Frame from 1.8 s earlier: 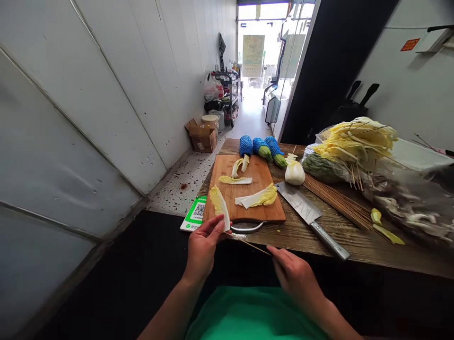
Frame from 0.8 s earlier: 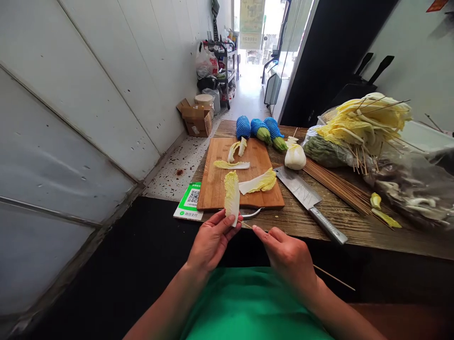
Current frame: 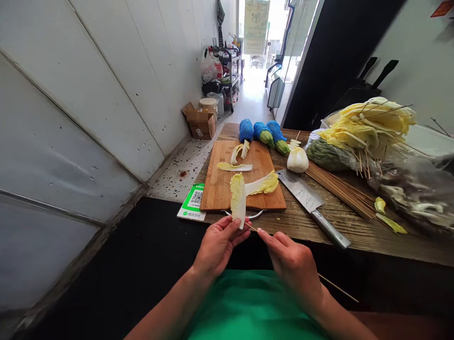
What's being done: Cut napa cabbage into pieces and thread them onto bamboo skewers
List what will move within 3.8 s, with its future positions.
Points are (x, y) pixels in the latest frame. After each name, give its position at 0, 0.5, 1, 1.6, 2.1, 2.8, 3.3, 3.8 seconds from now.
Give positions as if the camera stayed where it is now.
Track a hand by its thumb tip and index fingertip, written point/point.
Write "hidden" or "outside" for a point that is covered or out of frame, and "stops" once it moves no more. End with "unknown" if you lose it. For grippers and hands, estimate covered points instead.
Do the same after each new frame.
bamboo skewer: (291, 256) (300, 263) (315, 274) (307, 270) (297, 263) (303, 270) (293, 258) (298, 247)
napa cabbage leaf piece: (238, 199) (248, 205) (254, 211) (249, 211) (253, 203) (270, 209) (265, 200) (302, 217)
left hand: (241, 220)/(243, 218) (248, 228)/(250, 220) (253, 233)/(255, 225) (252, 234)/(255, 229) (248, 228)/(252, 224) (264, 231)/(271, 233) (261, 229)/(265, 234) (277, 230)/(278, 226)
right hand: (271, 242)/(258, 231) (275, 247)/(261, 235) (288, 253)/(265, 238) (278, 250)/(262, 237) (271, 244)/(257, 230) (274, 244)/(264, 237) (289, 256)/(277, 255) (296, 246)/(284, 242)

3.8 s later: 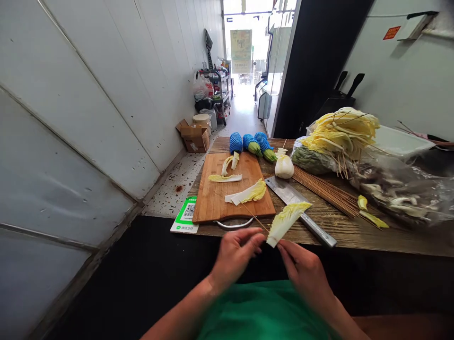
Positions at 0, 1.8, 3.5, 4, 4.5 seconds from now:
bamboo skewer: (284, 250) (283, 230) (285, 231) (280, 236) (274, 238)
napa cabbage leaf piece: (286, 221) (285, 214) (289, 212) (281, 212) (274, 215)
white napa cabbage strip: (245, 193) (245, 185) (247, 185) (232, 196) (231, 196)
left hand: (262, 235)/(265, 232) (239, 181)/(239, 181) (235, 191)/(237, 191) (234, 204)/(237, 204) (223, 210)/(225, 203)
right hand: (282, 249)/(272, 247) (287, 235)/(277, 236) (288, 238)/(279, 234) (284, 240)/(273, 237) (278, 243)/(268, 239)

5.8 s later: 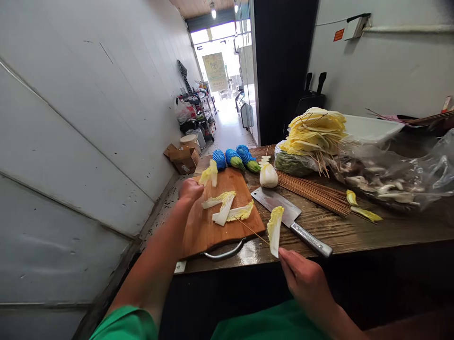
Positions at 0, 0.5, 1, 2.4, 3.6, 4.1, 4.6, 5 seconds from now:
bamboo skewer: (278, 251) (260, 246) (267, 250) (259, 264) (260, 278) (270, 291) (275, 309) (278, 315)
napa cabbage leaf piece: (275, 230) (257, 226) (263, 226) (255, 237) (252, 252) (261, 246) (280, 264) (280, 266)
napa cabbage leaf piece: (213, 173) (216, 208) (212, 208) (211, 226) (213, 230) (216, 232) (233, 238) (236, 239)
long napa cabbage leaf piece: (206, 176) (204, 214) (197, 220) stops
left hand: (208, 188)/(204, 194) (200, 219)/(196, 218) (211, 245)/(216, 242) (208, 242)/(207, 239) (216, 252)/(213, 248) (215, 254)/(215, 250) (224, 257)/(227, 257) (227, 258)/(229, 260)
right hand: (283, 259)/(273, 254) (263, 250)/(257, 250) (268, 253)/(262, 246) (264, 269)/(257, 262) (262, 271)/(261, 266) (233, 270)/(224, 271) (246, 286)/(233, 275) (247, 289)/(232, 279)

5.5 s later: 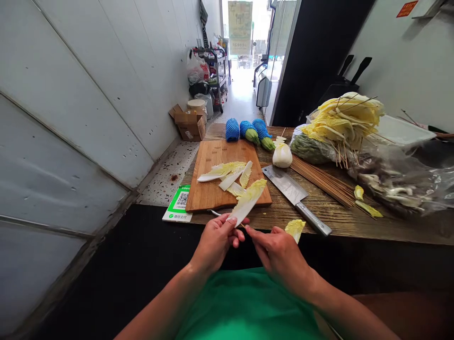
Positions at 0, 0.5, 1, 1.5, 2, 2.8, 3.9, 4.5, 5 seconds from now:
bamboo skewer: (285, 269) (286, 270) (286, 273) (284, 271) (282, 270) (271, 257) (276, 234) (270, 233) (266, 253)
napa cabbage leaf piece: (294, 230) (295, 231) (297, 232) (294, 232) (294, 231) (269, 229) (285, 206) (275, 205) (269, 217)
napa cabbage leaf piece: (247, 201) (250, 203) (252, 205) (254, 206) (255, 202) (247, 196) (275, 192) (264, 192) (256, 203)
long napa cabbage leaf piece: (218, 172) (218, 172) (218, 172) (218, 172) (218, 172) (218, 172) (218, 170) (216, 171) (224, 178)
left hand: (242, 217)/(246, 219) (244, 220)/(248, 221) (246, 223)/(251, 223) (244, 220)/(249, 219) (242, 217)/(247, 222) (234, 208)/(239, 210) (208, 179)/(206, 170) (212, 183)/(206, 184) (220, 195)/(221, 189)
right hand: (256, 241)/(242, 229) (256, 239)/(244, 230) (257, 239)/(245, 233) (258, 235)/(251, 240) (254, 235)/(244, 234) (268, 248)/(260, 264) (272, 223)/(263, 232) (265, 221)/(257, 233) (261, 237)/(252, 249)

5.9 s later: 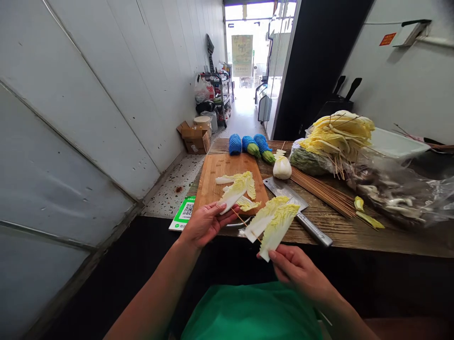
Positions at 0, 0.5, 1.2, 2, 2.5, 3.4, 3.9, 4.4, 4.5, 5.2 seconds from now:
bamboo skewer: (275, 263) (275, 263) (278, 268) (276, 266) (268, 260) (271, 260) (275, 262) (278, 265) (278, 265) (266, 261)
napa cabbage leaf piece: (277, 230) (277, 231) (277, 234) (272, 240) (263, 247) (277, 218) (281, 219) (282, 220) (282, 218) (264, 233)
napa cabbage leaf piece: (263, 218) (262, 220) (264, 222) (262, 229) (250, 233) (271, 210) (277, 210) (278, 211) (278, 208) (252, 228)
long napa cabbage leaf piece: (235, 192) (234, 193) (239, 196) (247, 195) (233, 197) (236, 201) (241, 203) (243, 205) (243, 203) (236, 204)
left hand: (228, 206)/(234, 202) (228, 207)/(235, 203) (234, 213)/(239, 211) (243, 214)/(246, 210) (234, 215)/(237, 211) (230, 216)/(233, 219) (236, 218)/(238, 225) (241, 222)/(242, 230) (239, 220)/(241, 226) (230, 219)/(231, 224)
right hand: (269, 251)/(262, 265) (267, 252)/(268, 272) (269, 253)/(264, 268) (286, 246)/(283, 256) (238, 225)/(239, 233) (241, 226)/(232, 230) (243, 225)/(242, 237) (243, 224)/(246, 236) (242, 220)/(245, 231) (262, 253)/(256, 268)

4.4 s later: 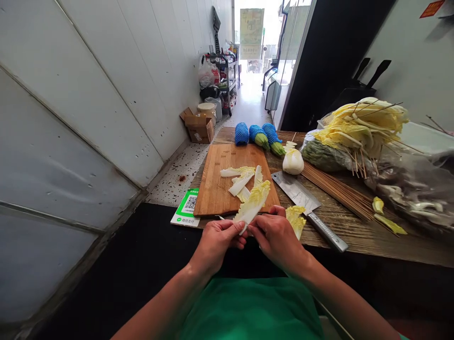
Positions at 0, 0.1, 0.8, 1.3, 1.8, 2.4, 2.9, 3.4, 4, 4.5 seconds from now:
bamboo skewer: (291, 276) (292, 276) (275, 266) (273, 260) (284, 249) (293, 246) (297, 243) (283, 244) (289, 242) (290, 237)
napa cabbage leaf piece: (297, 223) (297, 222) (273, 235) (276, 226) (296, 222) (307, 220) (309, 218) (290, 217) (301, 216) (301, 211)
napa cabbage leaf piece: (292, 212) (292, 210) (260, 228) (261, 219) (280, 211) (290, 209) (294, 207) (276, 207) (285, 207) (284, 203)
long napa cabbage leaf piece: (252, 205) (252, 203) (243, 202) (256, 204) (272, 198) (284, 196) (288, 195) (268, 195) (279, 193) (278, 190)
left hand: (248, 223)/(249, 232) (247, 220)/(248, 227) (235, 217)/(236, 223) (245, 218)/(248, 222) (237, 193)/(233, 190) (238, 192)/(236, 188) (240, 191)/(237, 186) (242, 197)/(243, 198) (229, 179)/(232, 169) (230, 171)/(227, 163)
right hand: (250, 225)/(254, 238) (250, 220)/(252, 233) (271, 258)/(262, 272) (270, 253)/(278, 272) (284, 246)/(293, 268) (292, 243)/(298, 264) (295, 240)/(299, 258) (282, 240)/(294, 260) (288, 239)/(294, 258) (289, 235)/(298, 256)

